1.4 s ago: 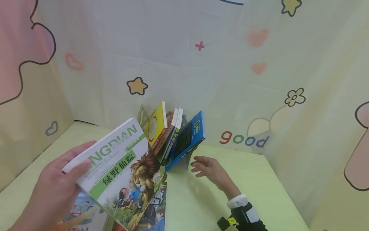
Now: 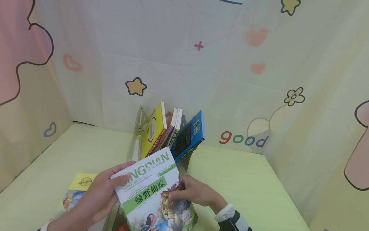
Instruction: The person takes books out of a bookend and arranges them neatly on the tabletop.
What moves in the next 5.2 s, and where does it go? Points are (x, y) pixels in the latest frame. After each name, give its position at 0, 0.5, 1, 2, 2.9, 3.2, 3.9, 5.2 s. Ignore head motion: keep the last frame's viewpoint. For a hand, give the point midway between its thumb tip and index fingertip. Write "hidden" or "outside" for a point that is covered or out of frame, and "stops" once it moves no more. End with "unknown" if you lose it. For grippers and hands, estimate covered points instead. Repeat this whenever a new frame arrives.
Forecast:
white and green book with lion cover: (155, 194) (156, 194) (160, 195) (193, 191) (227, 187) (235, 185) (229, 195) (204, 213)
left hand: (140, 164) (143, 163) (143, 161) (132, 135) (140, 117) stops
right hand: (169, 183) (168, 182) (170, 181) (206, 171) (239, 169) (248, 168) (239, 180) (215, 200)

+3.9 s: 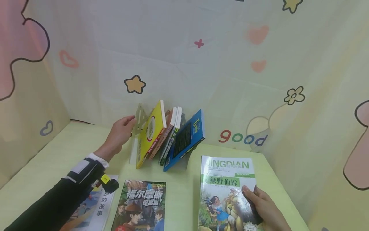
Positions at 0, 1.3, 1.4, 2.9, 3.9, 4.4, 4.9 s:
white and green book with lion cover: (229, 195) (204, 213) (203, 213) (201, 214) stops
right hand: (239, 179) (214, 200) (215, 203) (220, 199) (221, 135) (207, 123) (199, 123)

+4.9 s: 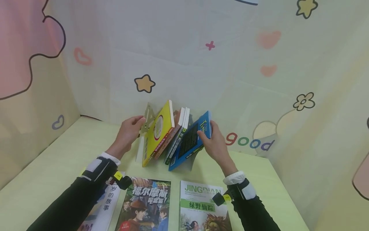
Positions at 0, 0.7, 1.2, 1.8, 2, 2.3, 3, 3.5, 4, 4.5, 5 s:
blue book with rabbit cover: (191, 141) (190, 140) (191, 142) (194, 146) (197, 146) (203, 146) (209, 154) (210, 162) (206, 167) (200, 171) (192, 171)
right hand: (206, 125) (204, 125) (206, 129) (211, 133) (216, 134) (223, 135) (234, 141) (236, 147) (234, 151) (228, 153) (222, 154)

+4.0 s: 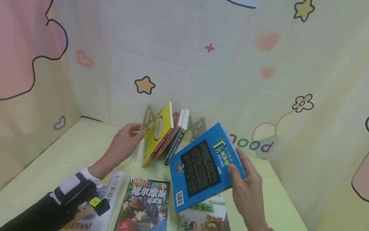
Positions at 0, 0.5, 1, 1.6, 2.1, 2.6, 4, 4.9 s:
blue book with rabbit cover: (205, 167) (199, 171) (191, 171) (181, 171) (176, 167) (172, 156) (177, 187) (186, 190)
left hand: (149, 129) (177, 163) (196, 187) (182, 180) (177, 177) (158, 155) (164, 168) (169, 171)
right hand: (233, 151) (227, 153) (220, 154) (213, 152) (208, 148) (211, 151) (197, 172) (205, 173)

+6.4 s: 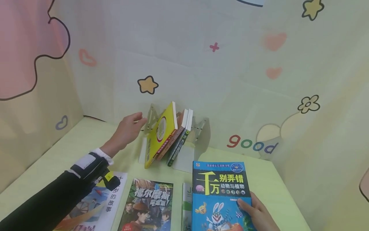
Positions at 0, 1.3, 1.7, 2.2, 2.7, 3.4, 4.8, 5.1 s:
blue book with rabbit cover: (222, 202) (212, 215) (211, 215) (210, 216) stops
right hand: (237, 189) (225, 207) (225, 208) (225, 209) (224, 213) (229, 193) (188, 128) (186, 127)

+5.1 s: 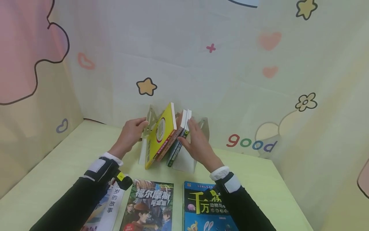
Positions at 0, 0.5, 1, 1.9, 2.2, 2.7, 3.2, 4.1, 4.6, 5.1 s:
dark green book: (180, 140) (181, 140) (183, 141) (186, 145) (190, 154) (209, 157) (217, 163) (208, 176) (200, 179) (192, 180)
left hand: (152, 119) (152, 119) (152, 120) (152, 119) (152, 119) (152, 119) (152, 119) (152, 121) (149, 126) (166, 151)
right hand: (185, 128) (185, 128) (189, 134) (194, 147) (202, 152) (226, 155) (240, 161) (234, 169) (225, 170) (216, 171)

